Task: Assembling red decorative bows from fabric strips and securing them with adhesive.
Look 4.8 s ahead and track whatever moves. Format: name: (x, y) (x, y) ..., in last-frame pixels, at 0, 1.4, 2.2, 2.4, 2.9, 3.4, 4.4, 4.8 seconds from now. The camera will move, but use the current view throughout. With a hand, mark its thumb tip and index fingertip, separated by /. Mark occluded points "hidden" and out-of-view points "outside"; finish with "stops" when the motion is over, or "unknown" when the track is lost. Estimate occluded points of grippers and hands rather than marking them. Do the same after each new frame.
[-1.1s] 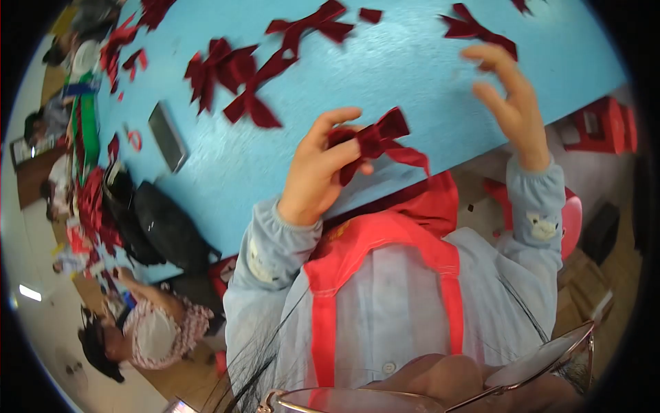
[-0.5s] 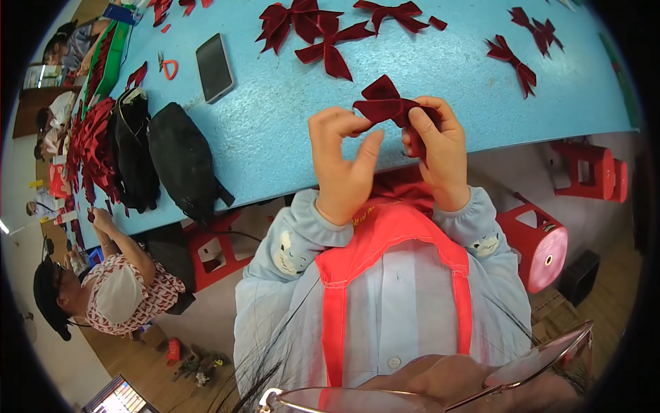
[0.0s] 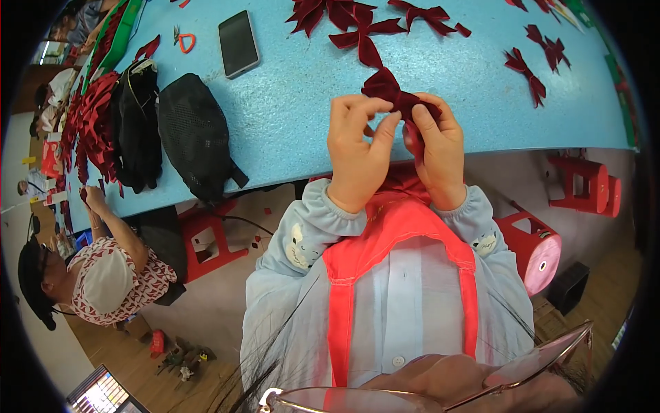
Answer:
dark red velvet bow: (403, 103) (410, 115) (421, 127) (411, 127) (410, 121) (405, 122) (411, 130) (413, 131)
left hand: (400, 125)/(390, 107) (390, 124)/(388, 116) (405, 131)/(407, 126) (406, 134)/(408, 132) (392, 117)/(398, 123) (386, 118)/(389, 122) (391, 124)/(398, 115) (397, 126)/(409, 127)
right hand: (422, 101)/(417, 94) (426, 112)/(426, 111) (433, 105)/(422, 102) (416, 107)/(406, 103) (435, 111)/(424, 106) (430, 114)/(427, 108) (433, 117)/(421, 115) (436, 110)/(421, 111)

